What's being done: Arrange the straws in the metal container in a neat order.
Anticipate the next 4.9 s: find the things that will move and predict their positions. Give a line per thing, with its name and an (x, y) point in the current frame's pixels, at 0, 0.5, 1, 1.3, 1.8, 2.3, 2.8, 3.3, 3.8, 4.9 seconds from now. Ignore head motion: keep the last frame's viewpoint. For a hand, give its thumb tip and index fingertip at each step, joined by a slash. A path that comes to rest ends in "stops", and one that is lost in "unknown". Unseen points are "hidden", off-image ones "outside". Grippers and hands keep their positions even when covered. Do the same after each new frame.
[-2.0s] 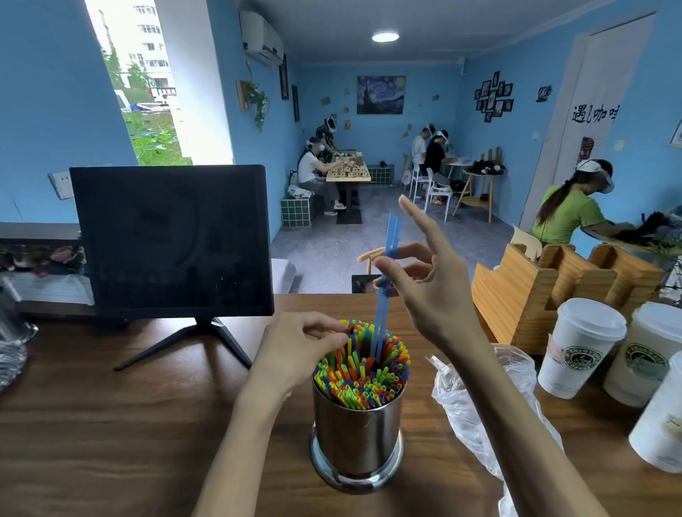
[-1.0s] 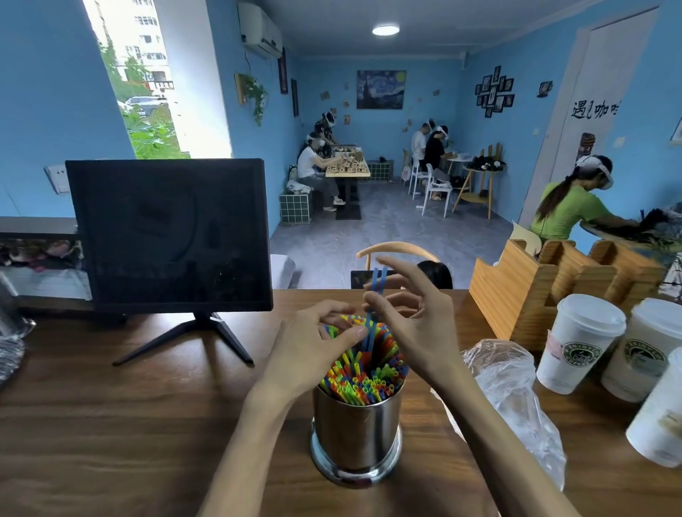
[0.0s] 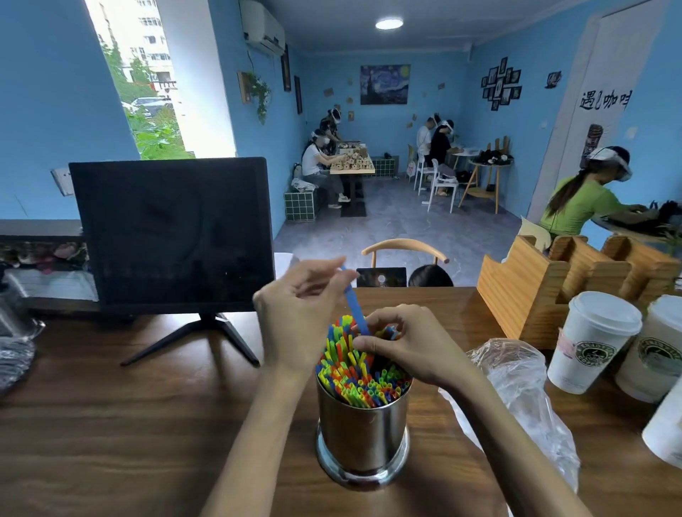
pair of green straws: hidden hidden hidden hidden hidden (300, 264) (402, 269) (383, 311) (373, 312) (372, 325)
left hand: (351, 274)/(344, 257) (371, 327)/(389, 320) (361, 419)/(359, 376) (374, 407)/(365, 376) (374, 383)/(370, 363) (235, 239)/(227, 226) (343, 327)/(345, 320) (371, 423)/(360, 383) (378, 403)/(364, 376) (363, 371)/(360, 367)
right hand: (352, 343)/(358, 339) (360, 332)/(365, 323) (360, 332)/(364, 332) (359, 331)/(363, 330) (357, 332)/(361, 332) (355, 329)/(355, 319) (415, 249)/(402, 247) (368, 308)/(378, 243) (357, 311)/(363, 277) (362, 311)/(361, 296)

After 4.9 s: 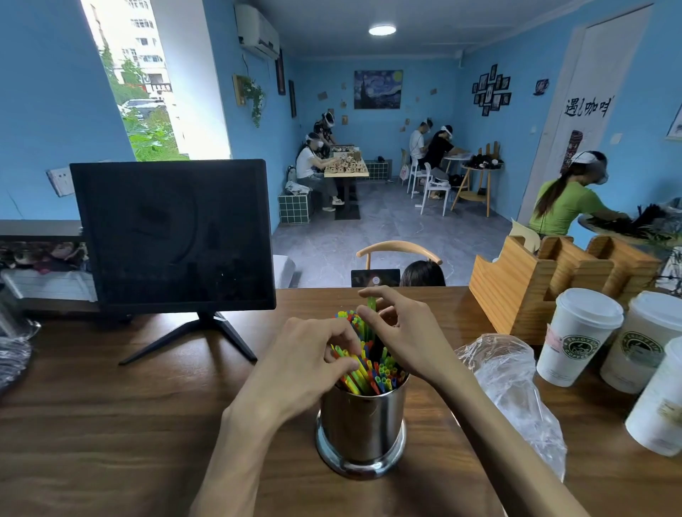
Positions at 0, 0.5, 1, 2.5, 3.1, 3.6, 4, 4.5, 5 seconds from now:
bunch of yellow and green straws: (353, 372) (344, 346) (309, 274) (359, 281) hidden hidden hidden hidden hidden
left hand: (363, 362)/(359, 357) (336, 318)/(334, 307) (251, 254)/(241, 237) (365, 273)/(345, 206) (371, 316)/(368, 312) (357, 322)/(368, 323) (352, 349)/(355, 317) (352, 374)/(351, 349) (349, 340)/(347, 325)
right hand: (360, 306)/(359, 292) (363, 312)/(361, 295) (375, 311)/(360, 305) (350, 305)/(345, 305) (355, 333)/(345, 319) (361, 330)/(353, 325) (365, 324)/(355, 315) (368, 324)/(358, 319) (364, 327)/(356, 323)

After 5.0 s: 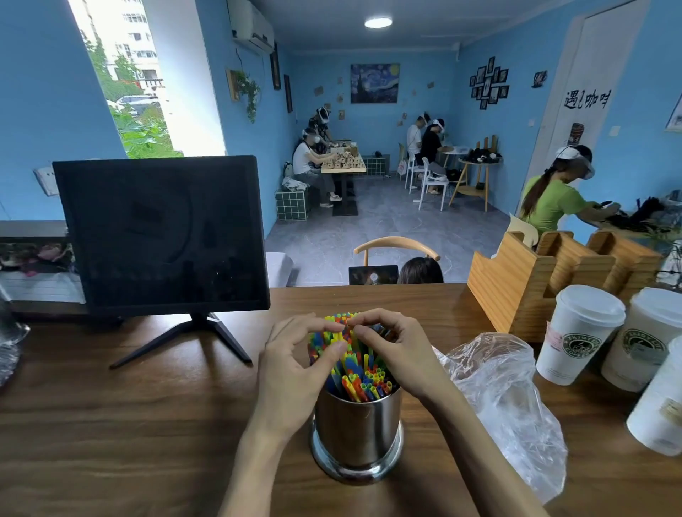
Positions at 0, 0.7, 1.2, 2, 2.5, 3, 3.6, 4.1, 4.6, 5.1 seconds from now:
metal container of colorful straws: (357, 410) (354, 375) stops
yellow straw: hidden hidden hidden (332, 249) (395, 247) hidden hidden hidden hidden hidden
orange straw: hidden hidden hidden hidden hidden hidden (315, 263) (382, 258) hidden hidden
left hand: (343, 343)/(340, 328) (346, 294)/(347, 285) (344, 295)/(344, 285) (283, 215)/(280, 196) (334, 301)/(335, 294) (338, 340)/(333, 325) (260, 231)/(250, 223) (347, 330)/(346, 327) (310, 298)/(314, 294) (319, 292)/(320, 286)
right hand: (358, 329)/(350, 325) (354, 303)/(352, 301) (354, 300)/(351, 302) (359, 275)/(353, 279) (401, 212)/(393, 209) (354, 307)/(354, 312) (363, 284)/(347, 301) (404, 201)/(395, 212) (354, 304)/(353, 301) (359, 299)/(358, 302)

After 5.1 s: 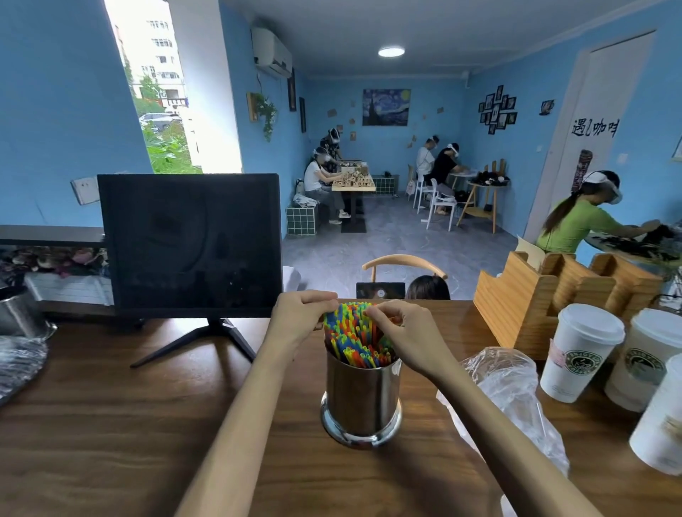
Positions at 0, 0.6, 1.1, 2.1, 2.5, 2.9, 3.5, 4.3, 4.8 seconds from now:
blue straw: hidden (333, 318) (349, 244) (401, 270) hidden hidden hidden hidden hidden
orange straw: hidden hidden hidden hidden hidden hidden (380, 306) (377, 271) (359, 275)
green straw: hidden hidden hidden hidden hidden hidden (378, 305) (377, 272) (359, 266)
left hand: (334, 301)/(334, 295) (331, 289)/(327, 286) (293, 224)/(291, 217) (335, 298)/(340, 293) (339, 300)/(345, 301) (336, 296)/(340, 297) (344, 299)/(341, 291) (350, 295)/(350, 280) (344, 290)/(340, 259)
right hand: (371, 308)/(370, 311) (371, 308)/(366, 313) (366, 290)/(366, 323) (393, 277)/(416, 226) (384, 296)/(384, 291) (385, 298)/(388, 295) (384, 281)/(387, 272) (436, 252)/(438, 249) (410, 277)/(409, 274)

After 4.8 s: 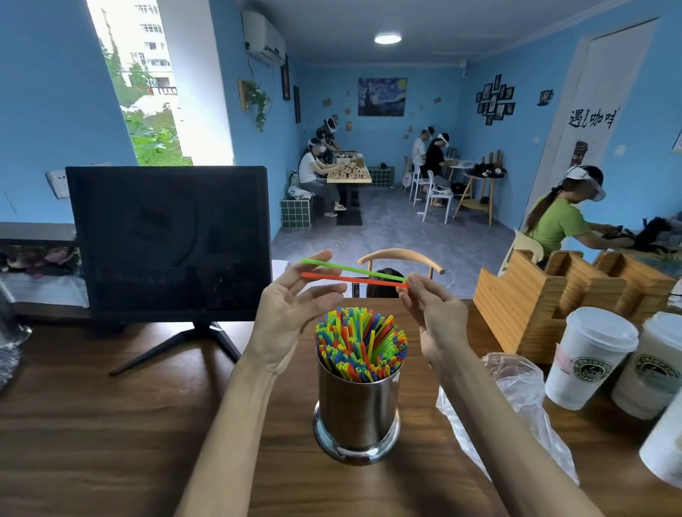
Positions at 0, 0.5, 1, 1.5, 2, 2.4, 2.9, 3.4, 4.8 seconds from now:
orange straw: (354, 279) (321, 267) (354, 282) (341, 282) (385, 262) (408, 265) (372, 314) hidden hidden
green straw: (354, 270) (325, 263) (362, 285) (372, 315) hidden hidden hidden hidden hidden
left hand: (337, 298)/(332, 263) (306, 235)/(303, 225) (366, 264)/(360, 235) (325, 242)/(320, 230) (331, 279)/(322, 278) (327, 297)/(328, 293) (329, 298)/(330, 302) (332, 285)/(336, 286) (360, 297)/(365, 285)
right hand: (409, 280)/(408, 278) (369, 313)/(369, 315) (354, 312)/(351, 307) (359, 323)/(356, 309) (388, 263)/(372, 267) (406, 264)/(448, 212) (375, 311)/(362, 298) (346, 318)/(348, 270) (382, 247)/(363, 254)

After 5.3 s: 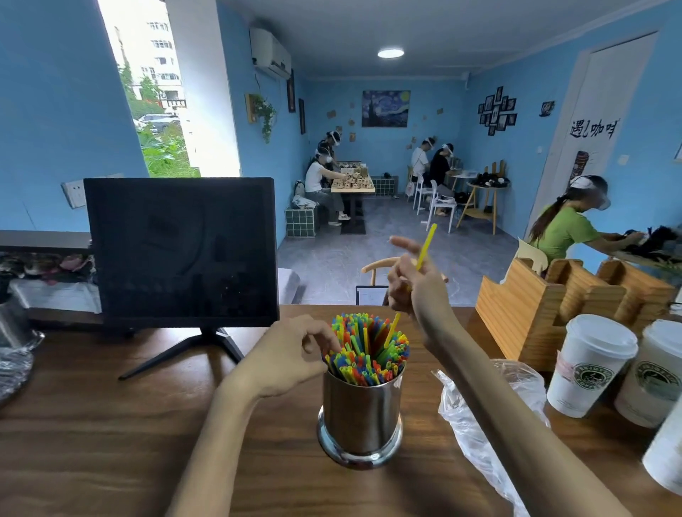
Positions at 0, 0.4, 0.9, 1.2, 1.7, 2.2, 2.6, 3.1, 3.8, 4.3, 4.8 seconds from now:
yellow straw: (411, 282) (379, 331) hidden hidden hidden hidden hidden hidden hidden hidden hidden
yellow straw: hidden hidden (337, 322) (312, 261) (392, 280) (375, 337) hidden hidden hidden hidden hidden
left hand: (328, 367)/(338, 352) (339, 360)/(340, 344) (329, 297)/(332, 276) (267, 237)/(255, 224) (347, 348)/(342, 326) (334, 366)/(341, 349) (348, 368)/(347, 358) (343, 333)/(344, 329) (334, 322)/(337, 320) (341, 321)/(336, 320) (345, 322)/(343, 322)
right hand: (404, 257)/(391, 243) (386, 277)/(372, 264) (369, 307)/(362, 303) (360, 309)/(353, 293) (427, 236)/(423, 227) (374, 297)/(371, 284) (361, 315)/(357, 307) (362, 318)/(357, 310) (361, 318)/(356, 312) (350, 322)/(343, 318) (338, 334)/(343, 330)

